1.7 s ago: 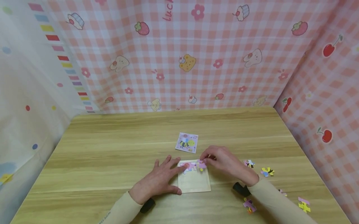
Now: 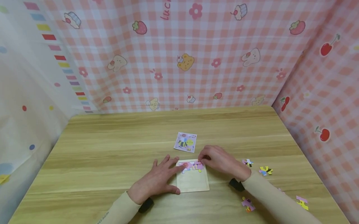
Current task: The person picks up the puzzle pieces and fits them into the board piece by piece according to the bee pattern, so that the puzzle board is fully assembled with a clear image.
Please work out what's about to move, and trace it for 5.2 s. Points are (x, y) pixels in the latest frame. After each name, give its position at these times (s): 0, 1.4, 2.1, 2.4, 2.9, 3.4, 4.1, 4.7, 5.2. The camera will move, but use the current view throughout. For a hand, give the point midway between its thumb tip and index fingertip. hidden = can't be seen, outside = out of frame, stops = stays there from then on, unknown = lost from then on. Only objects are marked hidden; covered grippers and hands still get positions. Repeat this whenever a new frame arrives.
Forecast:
right hand: (199, 159) (200, 168) (200, 168) (200, 168) (199, 168) (199, 167) (199, 168) (208, 160) (220, 154)

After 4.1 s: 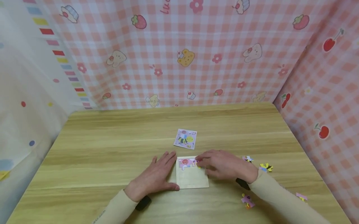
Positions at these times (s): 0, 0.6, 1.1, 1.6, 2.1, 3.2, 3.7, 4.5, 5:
right hand: (199, 165) (208, 157) (220, 151) (231, 148) (239, 149) (244, 155) (243, 158) (243, 157) (241, 155)

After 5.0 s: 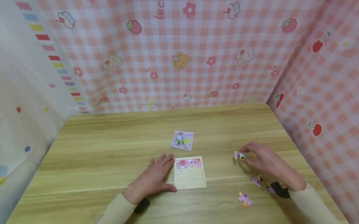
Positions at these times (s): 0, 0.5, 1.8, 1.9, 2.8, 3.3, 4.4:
pink puzzle piece with striped bee tail: (240, 156) (235, 154) (210, 156) (208, 156) (194, 162) (184, 169) (181, 174)
right hand: (237, 154) (233, 153) (210, 155) (208, 155) (192, 161) (184, 168) (182, 172)

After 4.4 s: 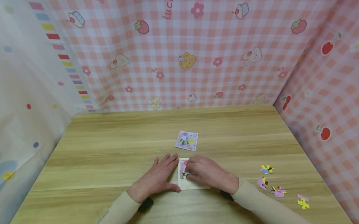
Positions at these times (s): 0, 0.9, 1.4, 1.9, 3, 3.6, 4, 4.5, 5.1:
left hand: (179, 171) (178, 171) (180, 175) stops
right hand: (186, 172) (186, 173) (186, 175) (189, 166) (217, 155) (238, 155) (248, 156) (259, 163) (258, 167)

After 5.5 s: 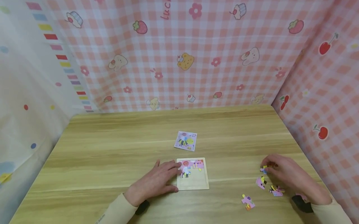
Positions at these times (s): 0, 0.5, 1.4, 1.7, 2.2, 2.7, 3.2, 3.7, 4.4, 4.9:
yellow, black and blue puzzle piece: (265, 169) (263, 165) (241, 162) (232, 162) (220, 163) (205, 164) (194, 169) (192, 172) stops
right hand: (258, 165) (257, 162) (237, 158) (229, 158) (219, 159) (205, 160) (195, 164) (192, 166) (193, 168) (195, 167)

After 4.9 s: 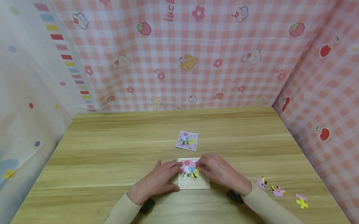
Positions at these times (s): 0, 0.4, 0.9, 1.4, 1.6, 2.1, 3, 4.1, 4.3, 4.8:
right hand: (196, 167) (197, 176) (196, 178) (193, 179) (193, 179) (194, 178) (194, 177) (195, 177) (195, 177) (203, 172)

